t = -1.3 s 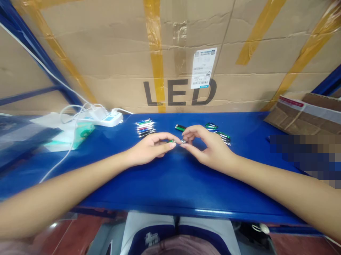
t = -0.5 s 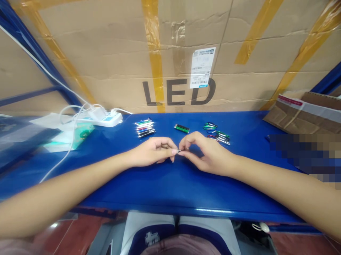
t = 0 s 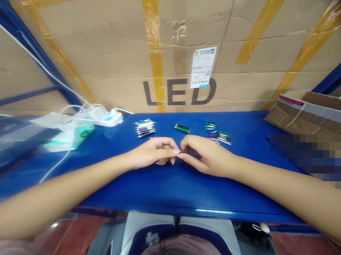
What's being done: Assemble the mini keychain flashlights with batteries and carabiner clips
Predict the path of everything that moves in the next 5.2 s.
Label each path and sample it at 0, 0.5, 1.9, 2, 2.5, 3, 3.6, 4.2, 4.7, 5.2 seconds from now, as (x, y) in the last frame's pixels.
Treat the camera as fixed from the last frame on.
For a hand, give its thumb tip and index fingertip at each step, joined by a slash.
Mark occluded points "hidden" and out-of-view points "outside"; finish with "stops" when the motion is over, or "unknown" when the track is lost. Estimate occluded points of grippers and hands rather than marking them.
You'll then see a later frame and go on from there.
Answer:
green mini flashlight: (176, 152) (175, 157) (173, 152) (174, 152) (167, 150) (171, 152) (169, 150) (175, 145) (164, 143) (160, 141)
silver end cap with carabiner clip: (180, 152) (180, 157) (182, 153) (183, 152) (180, 149) (182, 151) (181, 149) (167, 175) hidden hidden
left hand: (181, 150)/(176, 155) (181, 157)/(180, 163) (181, 156)/(186, 157) (180, 156)/(186, 156) (181, 151)/(180, 157) (180, 155)/(183, 155) (180, 153)/(180, 152) (179, 144)/(179, 148) (173, 132)/(171, 143) (169, 133)/(166, 145)
right hand: (180, 155)/(183, 154) (186, 156)/(188, 163) (176, 156)/(188, 165) (178, 155)/(187, 163) (179, 148)/(187, 157) (175, 154)/(186, 162) (175, 146)/(192, 158) (180, 155)/(183, 160) (176, 179)/(163, 182) (183, 155)/(184, 152)

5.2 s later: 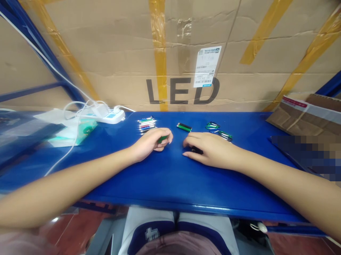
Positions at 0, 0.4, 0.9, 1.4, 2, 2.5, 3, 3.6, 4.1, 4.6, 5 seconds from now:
green mini flashlight: (163, 139) (161, 142) (163, 144) (166, 146) (172, 142) (170, 145) (171, 147) (180, 148) (182, 148) (181, 146) (151, 121)
silver end cap with carabiner clip: hidden hidden hidden (187, 143) (182, 142) (180, 144) (181, 146) (185, 146) (186, 148) (185, 145) (158, 120)
left hand: (172, 131)/(169, 143) (170, 137)/(162, 145) (171, 140)/(164, 148) (175, 134)/(179, 147) (181, 139)/(182, 145) (185, 151)/(183, 150) (185, 151)/(180, 155) (185, 147)/(186, 157) (187, 150)/(186, 157) (182, 148)/(185, 150) (159, 123)/(159, 120)
right hand: (185, 153)/(186, 150) (194, 151)/(195, 155) (198, 162)/(197, 162) (186, 148)/(183, 145) (184, 142)/(182, 144) (180, 147)/(189, 150) (184, 149)/(190, 156) (189, 148)/(191, 155) (190, 149)/(194, 160) (182, 141)/(192, 154) (191, 135)/(188, 129)

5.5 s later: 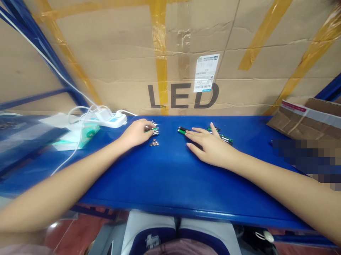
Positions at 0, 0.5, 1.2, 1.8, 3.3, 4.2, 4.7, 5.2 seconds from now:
green mini flashlight: (154, 130) (151, 136) hidden hidden hidden hidden hidden hidden
green mini flashlight: (183, 132) (188, 141) (185, 148) (189, 143) (186, 153) (188, 154) stops
silver button battery: hidden hidden hidden hidden (166, 149) (181, 151) (180, 152) (182, 154)
left hand: (154, 131)/(155, 128) (154, 139)/(158, 136) (155, 146)/(155, 142) (164, 153)/(165, 148) (166, 147)/(169, 145) (178, 153)/(182, 151) (178, 154)/(182, 151) (177, 157)/(182, 156)
right hand: (188, 144)/(182, 137) (192, 144)/(189, 146) (186, 150)/(180, 149) (187, 145)/(182, 145) (181, 157)/(180, 157) (180, 157)/(183, 159) (180, 158)/(182, 159) (181, 160)/(180, 160)

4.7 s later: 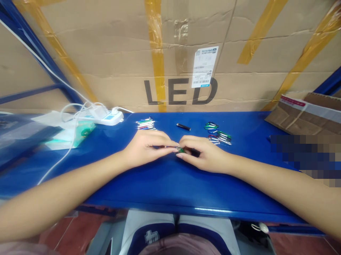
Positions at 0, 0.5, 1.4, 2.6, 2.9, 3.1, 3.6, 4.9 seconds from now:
silver button battery: hidden hidden (161, 148) (179, 154) (179, 153) (179, 152) (177, 153) hidden
left hand: (175, 151)/(180, 148) (174, 154)/(180, 153) (158, 148)/(162, 147) (177, 156)/(180, 152) (175, 156)/(180, 151) (175, 155)/(179, 153) (173, 151)/(174, 150) (172, 148)/(170, 147)

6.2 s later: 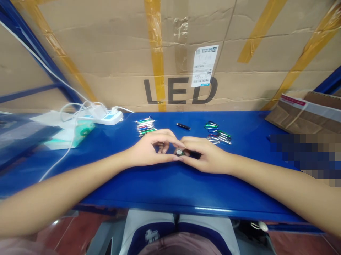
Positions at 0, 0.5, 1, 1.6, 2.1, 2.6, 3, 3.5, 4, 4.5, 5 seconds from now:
green mini flashlight: (185, 153) (174, 144) (168, 135) (167, 137) (166, 137) (165, 144) (166, 146) (168, 155) (177, 149) (178, 152) (172, 161)
silver end cap with carabiner clip: hidden hidden (214, 128) (200, 135) (184, 141) (181, 144) (181, 149) (179, 150) (182, 147) (182, 150) (183, 157)
left hand: (178, 160)/(185, 148) (177, 144)/(175, 139) (171, 131)/(168, 130) (173, 133)/(168, 133) (173, 133)/(173, 137) (181, 148)/(179, 146) (182, 148)/(177, 153) (179, 145)/(175, 161) (182, 149)/(177, 160) (182, 151)/(185, 163) (185, 155)/(182, 169)
right hand: (179, 157)/(182, 158) (193, 135)/(190, 132) (208, 133)/(207, 133) (205, 138)/(204, 138) (185, 145)/(183, 143) (183, 149)/(177, 145) (182, 154)/(178, 148) (184, 150)/(186, 154) (186, 147)/(186, 149) (183, 150)/(186, 155) (187, 157)/(189, 162)

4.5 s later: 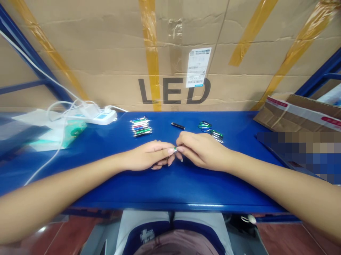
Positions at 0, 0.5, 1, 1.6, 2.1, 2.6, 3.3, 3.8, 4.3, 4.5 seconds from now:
green mini flashlight: (173, 151) (167, 161) (164, 164) (165, 162) (166, 160) (168, 160) (169, 143) (145, 122) (151, 125) (152, 126)
silver end cap with carabiner clip: (176, 149) (177, 156) (175, 160) (175, 156) (177, 151) (178, 151) (176, 140) hidden hidden hidden
black mini flashlight: (178, 126) (178, 126) (178, 126) (178, 126) (178, 126) (178, 126) (178, 126) (176, 125) (180, 136) (181, 141)
left hand: (177, 150)/(180, 162) (179, 154)/(176, 168) (178, 159)/(174, 172) (177, 154)/(173, 168) (180, 148)/(174, 160) (182, 146)/(175, 160) (175, 145)/(173, 150) (147, 124)/(152, 122) (148, 129)/(151, 127) (146, 128)/(149, 129)
right hand: (178, 149)/(181, 154) (181, 156)/(184, 161) (181, 158)/(183, 168) (181, 156)/(183, 162) (181, 148)/(183, 159) (180, 146)/(185, 158) (174, 137)/(184, 150) (179, 139)/(175, 127) (186, 137)/(182, 139) (183, 143)/(177, 139)

